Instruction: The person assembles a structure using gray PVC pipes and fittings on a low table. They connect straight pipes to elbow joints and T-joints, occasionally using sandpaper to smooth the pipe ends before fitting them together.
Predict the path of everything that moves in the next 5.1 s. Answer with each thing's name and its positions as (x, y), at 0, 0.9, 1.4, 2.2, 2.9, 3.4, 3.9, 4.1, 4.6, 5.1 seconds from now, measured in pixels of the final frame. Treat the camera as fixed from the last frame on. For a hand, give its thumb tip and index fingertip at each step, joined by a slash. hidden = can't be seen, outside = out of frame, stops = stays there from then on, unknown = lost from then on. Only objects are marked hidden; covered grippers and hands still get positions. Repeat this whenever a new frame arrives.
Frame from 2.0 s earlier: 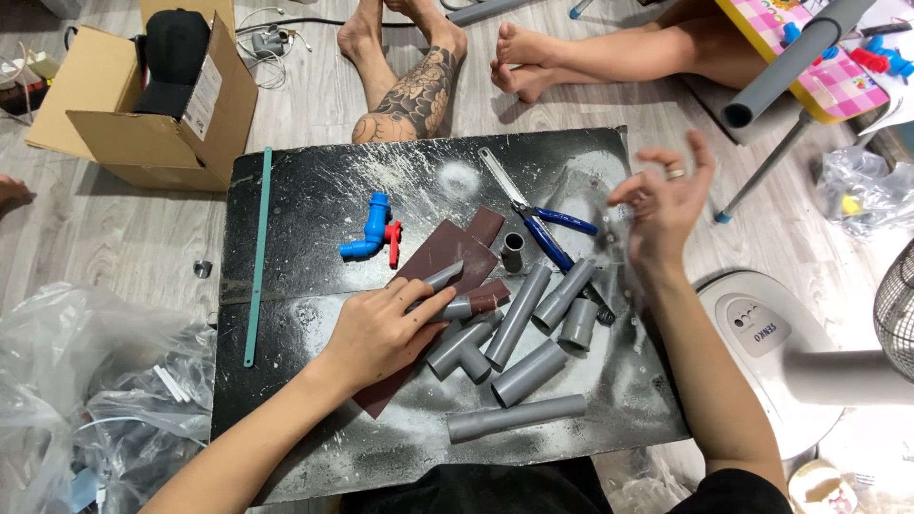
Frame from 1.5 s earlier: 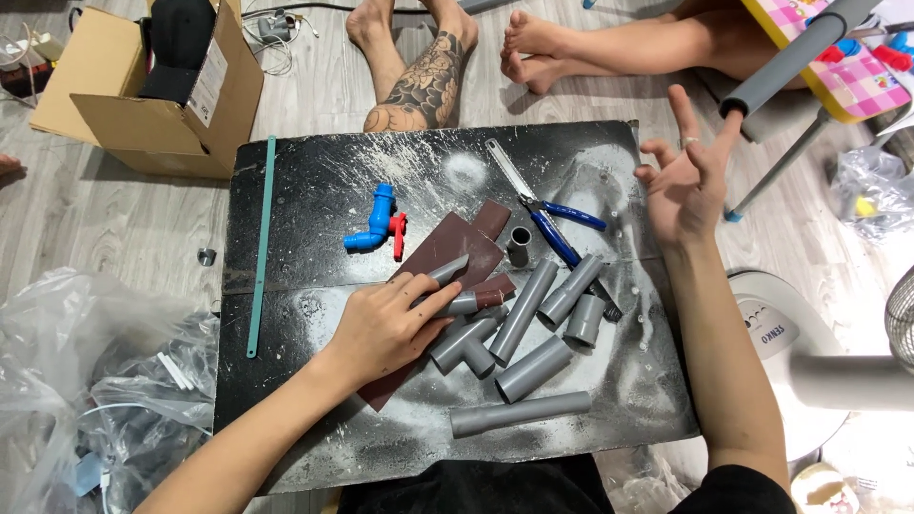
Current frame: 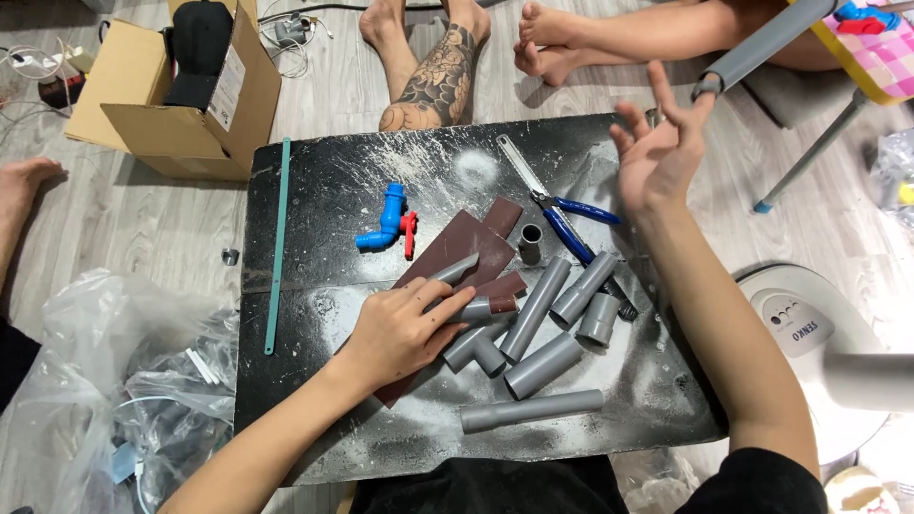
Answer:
gray PVC pipe with slanted tip and collar: (467, 310) (461, 298) (448, 289) (457, 310) (467, 325) (467, 325) (469, 330) stops
small rolled brown sandpaper: (501, 304) (494, 288) (482, 282) (489, 302) (496, 322) (495, 321) (491, 324) hidden hidden hidden
left hand: (460, 317)/(470, 287) (454, 299)/(466, 277) (434, 284)/(467, 266) (459, 317)/(482, 296) (465, 327)/(475, 304) (466, 328)/(471, 307) (466, 335)/(474, 311) (468, 339)/(476, 319) (467, 339)/(471, 322) (468, 339)/(466, 330)
right hand: (666, 108)/(712, 90) (532, 262)/(560, 281) (527, 285)/(521, 266) (499, 316)/(495, 303) (480, 340)/(485, 319) (484, 332)/(489, 314) (490, 336)/(493, 342) (489, 340)/(487, 339) (482, 334)/(483, 336) (478, 335)/(472, 341)

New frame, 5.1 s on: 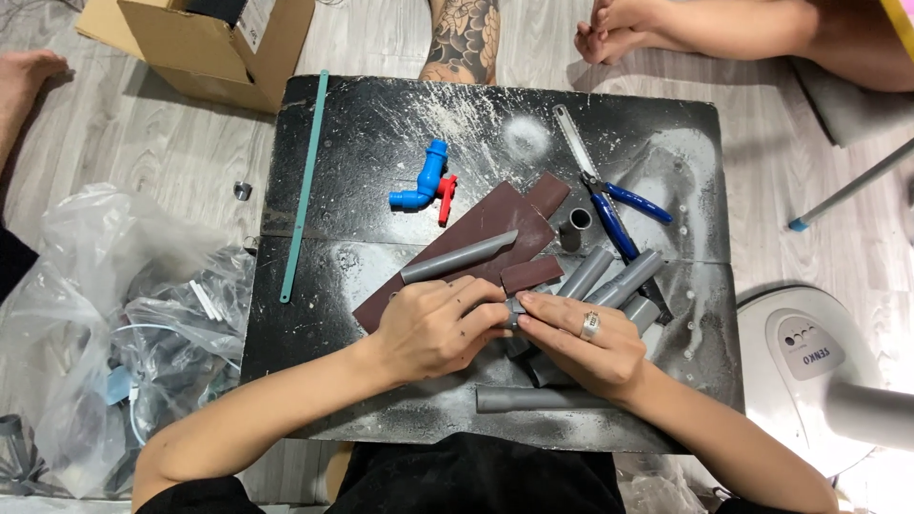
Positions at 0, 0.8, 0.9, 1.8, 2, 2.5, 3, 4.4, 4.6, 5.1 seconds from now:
gray PVC pipe with slanted tip and collar: (508, 314) (499, 318) (500, 314) (508, 268) (511, 271) (526, 280) (530, 279) (502, 261) (489, 238) (489, 238)
small rolled brown sandpaper: hidden hidden hidden hidden (582, 268) hidden hidden (553, 257) (534, 222) (535, 223)
left hand: (509, 319)/(508, 309) (505, 318)/(513, 297) (508, 316)/(516, 298) (489, 282)/(490, 238) (493, 282)/(495, 249) (498, 288)/(513, 257) (507, 292)/(514, 263) (492, 273)/(498, 245) (477, 251)/(484, 221) (478, 250)/(491, 222)
right hand: (526, 318)/(518, 323) (513, 309)/(509, 310) (521, 305)/(516, 306) (578, 270)/(578, 265) (565, 281)/(580, 249) (564, 284)/(566, 258) (563, 284)/(565, 265) (604, 263)/(621, 231) (641, 241)/(654, 223) (588, 237)/(593, 236)

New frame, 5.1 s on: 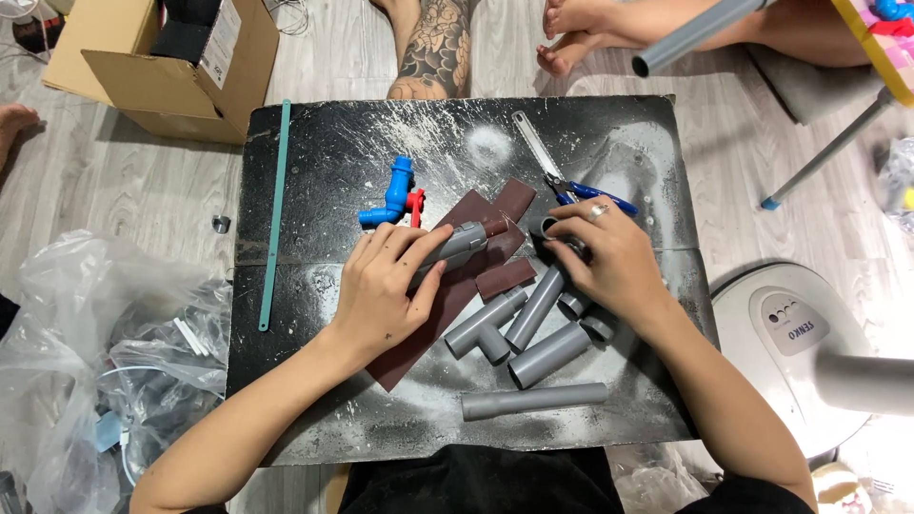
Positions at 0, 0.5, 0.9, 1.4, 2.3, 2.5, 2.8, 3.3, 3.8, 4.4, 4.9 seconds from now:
gray PVC pipe with slanted tip and collar: (451, 246) (455, 247) (457, 249) (458, 250) (452, 244) (452, 246) (451, 247) (455, 247) (456, 244) (461, 301) (462, 313)
gray PVC T-joint: (484, 324) (484, 324) (484, 324) (484, 324) (484, 324) (484, 324) (484, 324) (470, 339) (505, 301) (505, 272) (489, 308)
short gray PVC sleeve: (546, 233) (661, 132) (698, 95) (690, 100) (535, 255) (520, 252) (531, 254) (534, 265) stops
left hand: (443, 258)/(452, 229) (439, 265)/(449, 232) (446, 261)/(458, 234) (449, 262)/(461, 236) (442, 258)/(448, 227) (442, 256)/(446, 225) (442, 257)/(443, 222) (445, 261)/(450, 227) (445, 260)/(450, 227) (480, 306)/(463, 245) (479, 323)/(480, 286)
right hand: (550, 235)/(554, 234) (668, 156)/(665, 144) (651, 160)/(695, 108) (652, 158)/(688, 112) (534, 272)/(531, 268) (502, 305)/(494, 306) (504, 309)/(488, 302) (506, 314)/(485, 307) (546, 297)/(519, 269) (539, 289)/(522, 254) (530, 301)/(520, 276)

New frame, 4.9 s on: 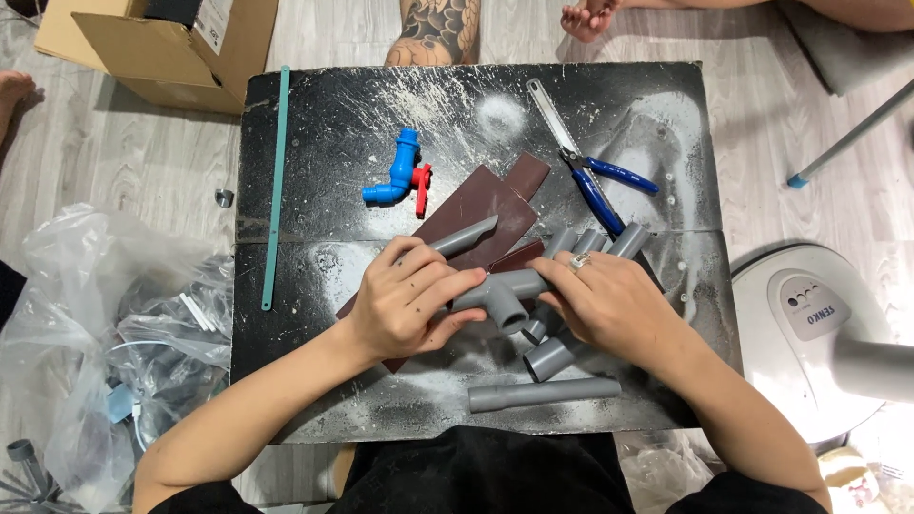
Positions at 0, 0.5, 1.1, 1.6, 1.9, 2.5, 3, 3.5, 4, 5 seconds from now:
gray PVC pipe with slanted tip: (457, 240) (457, 240) (457, 240) (457, 240) (457, 240) (457, 240) (457, 240) (465, 244) (440, 269) (444, 248)
gray PVC T-joint: (498, 293) (459, 264) (462, 228) (477, 263) (473, 264) (483, 264) (479, 265) (475, 269) (499, 234) (518, 211)
short gray PVC pipe stub: hidden (564, 248) (580, 239) (501, 358) (494, 338) stops
left hand: (488, 310)/(489, 270) (438, 260)/(441, 253) (441, 229)/(445, 204) (468, 270)/(458, 249) (466, 279)/(458, 251) (469, 284)/(470, 258) (466, 283)/(476, 248) (469, 284)/(476, 250) (455, 277)/(466, 238) (448, 255)/(468, 218)
right hand: (542, 285)/(532, 258) (601, 247)/(584, 236) (589, 239)/(590, 221) (501, 354)/(503, 342) (505, 342)/(508, 322) (532, 297)/(533, 288) (507, 331)/(503, 298) (492, 355)/(499, 290) (508, 329)/(519, 259) (526, 276)/(536, 248)

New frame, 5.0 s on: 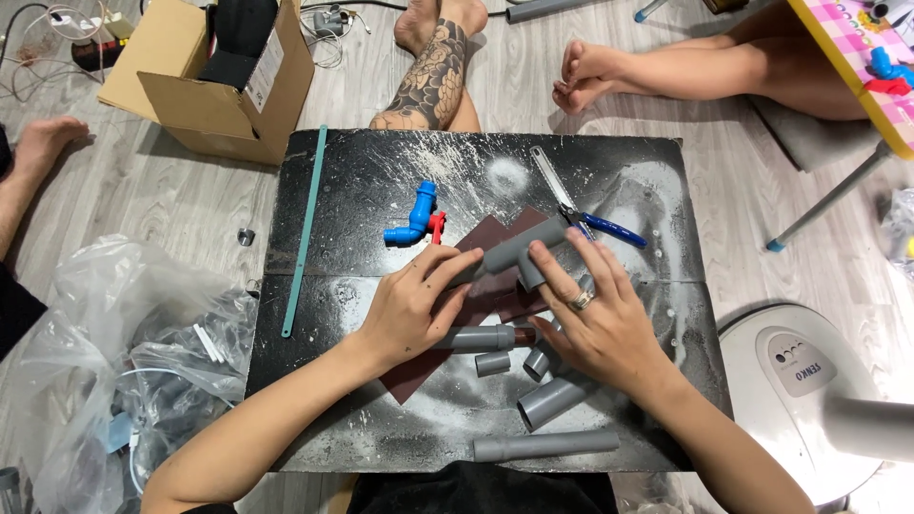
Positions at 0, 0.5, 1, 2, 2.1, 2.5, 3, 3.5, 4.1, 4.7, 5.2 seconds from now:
gray PVC pipe with slanted tip: (464, 273) (459, 280) (470, 272) (432, 259) (431, 271) (439, 279) (439, 279) (436, 281) (441, 281) (509, 249) (512, 258)
gray PVC T-joint: (526, 247) (512, 262) (564, 224) (540, 307) (546, 305) (551, 310) (542, 320) (542, 318) (513, 350) (585, 349) (618, 324)
left hand: (463, 284)/(482, 252) (465, 287)/(479, 259) (463, 284)/(476, 260) (439, 266)/(419, 246) (448, 280)/(423, 262) (457, 287)/(425, 268) (470, 296)/(446, 271) (483, 303)/(477, 282) (475, 307)/(471, 282) (492, 319)/(491, 294) (474, 291)/(473, 261)
right hand: (530, 306)/(540, 279) (522, 314)/(521, 291) (555, 285)/(574, 249) (548, 315)/(555, 307) (548, 312)/(557, 306) (558, 318)/(566, 312) (547, 327)/(558, 322) (545, 330)/(558, 323) (528, 322)/(514, 318) (576, 324)/(571, 325) (570, 315)/(578, 334)

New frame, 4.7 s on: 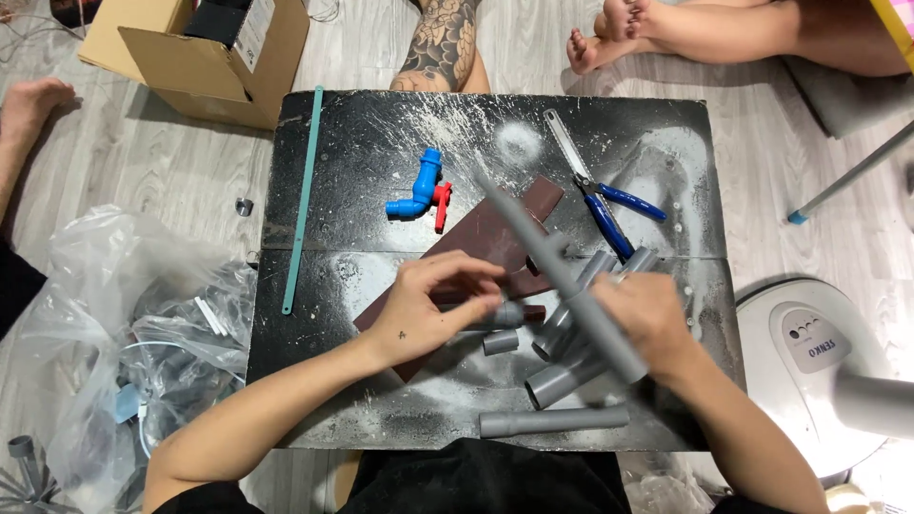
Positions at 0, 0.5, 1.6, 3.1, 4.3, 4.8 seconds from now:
gray PVC pipe with slanted tip: (521, 224) (525, 234) (501, 376) (487, 377) (459, 338) (462, 338)
gray PVC T-joint: (603, 333) (640, 307) (562, 408) (551, 406) (491, 354) (493, 354)
left hand: (503, 301)/(503, 274) (485, 270)/(483, 238) (479, 349)/(489, 361) (500, 390)/(464, 356) (444, 319)/(431, 310) (446, 311)/(433, 319)
right hand: (594, 306)/(587, 306) (588, 296)/(596, 317) (549, 394)/(547, 380) (519, 374)/(538, 372) unknown

